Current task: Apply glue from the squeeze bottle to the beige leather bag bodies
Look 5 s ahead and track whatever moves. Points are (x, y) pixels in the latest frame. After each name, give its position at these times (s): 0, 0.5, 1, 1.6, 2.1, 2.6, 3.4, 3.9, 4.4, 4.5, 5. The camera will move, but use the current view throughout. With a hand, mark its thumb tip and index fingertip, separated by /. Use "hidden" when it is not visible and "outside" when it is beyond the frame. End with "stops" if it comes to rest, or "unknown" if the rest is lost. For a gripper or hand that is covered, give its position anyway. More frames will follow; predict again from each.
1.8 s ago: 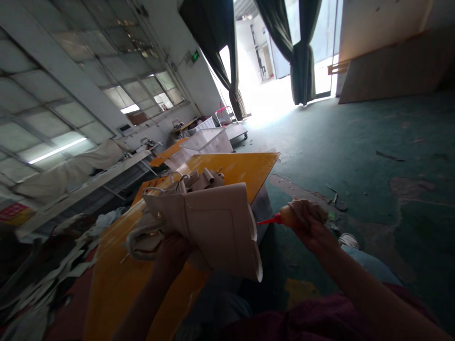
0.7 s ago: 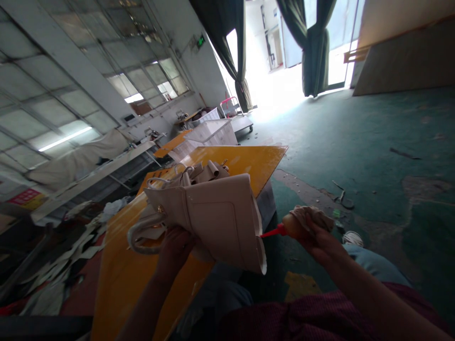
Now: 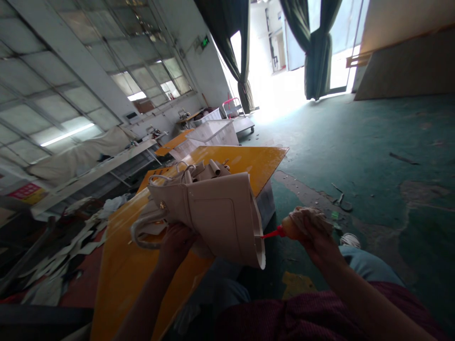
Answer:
beige leather bag body: (215, 217) (216, 217) (216, 218) (216, 224) (207, 184) (224, 201) (227, 222) (229, 231) (231, 234) stops
red-nozzled glue bottle wrapped in a rag: (299, 224) (304, 226) (297, 229) (288, 205) (278, 174) (267, 212) (264, 274) (285, 218) (296, 188) (290, 186) (294, 195)
left hand: (195, 233)/(190, 240) (198, 232)/(190, 242) (197, 232)/(191, 241) (196, 238)/(192, 250) (196, 205)/(200, 210) (211, 230)/(214, 238) (214, 212)/(210, 210) (212, 220)/(214, 218) (212, 223)/(213, 220) stops
right hand: (304, 216)/(304, 212) (314, 217)/(312, 209) (302, 223)/(307, 218) unknown

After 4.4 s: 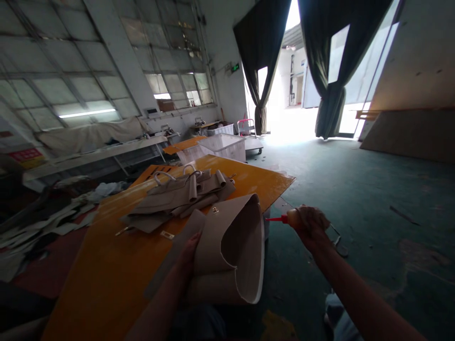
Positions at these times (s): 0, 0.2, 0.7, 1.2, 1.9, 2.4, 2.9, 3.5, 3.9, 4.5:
beige leather bag body: (225, 251) (225, 253) (226, 253) (226, 252) (228, 251) (227, 253) (226, 249) (220, 250) (218, 246) (237, 183)
red-nozzled glue bottle wrapped in a rag: (300, 219) (294, 215) (297, 226) (300, 245) (309, 274) (318, 303) (322, 305) (328, 308) (328, 308) (340, 288)
left hand: (208, 234)/(210, 232) (208, 235)/(210, 233) (207, 235)/(210, 233) (209, 236)/(210, 234) (208, 232)/(211, 232) (207, 230)/(209, 233) (204, 231)/(204, 233) (200, 220)/(201, 216) (213, 195)/(216, 198) (211, 168)/(210, 170)
right hand: (308, 211)/(306, 208) (299, 207)/(300, 206) (300, 218)/(302, 214) (306, 236)/(304, 230) (315, 261)/(309, 254) (319, 290)/(317, 280) unknown

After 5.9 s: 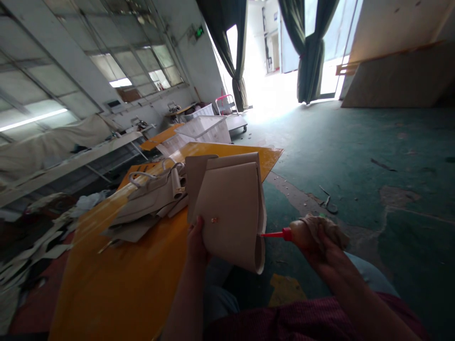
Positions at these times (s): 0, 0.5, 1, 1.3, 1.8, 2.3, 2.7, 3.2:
beige leather bag body: (229, 210) (230, 210) (231, 211) (230, 210) (230, 209) (227, 210) (216, 203) (135, 241)
red-nozzled glue bottle wrapped in a rag: (309, 233) (310, 233) (320, 237) (312, 234) (314, 252) (329, 258) (340, 258) (298, 236)
left hand: (203, 215)/(206, 212) (203, 214)/(205, 212) (204, 215)/(207, 212) (204, 214)/(206, 212) (204, 214)/(206, 212) (200, 211)/(205, 210) (168, 175)/(177, 178) (27, 191)/(53, 191)
right hand: (311, 219)/(313, 220) (315, 219)/(317, 220) (332, 230)/(329, 222) (316, 230)/(326, 226) (316, 245)/(322, 240) (332, 252)/(332, 244) (344, 256)/(342, 246) (297, 233)/(289, 229)

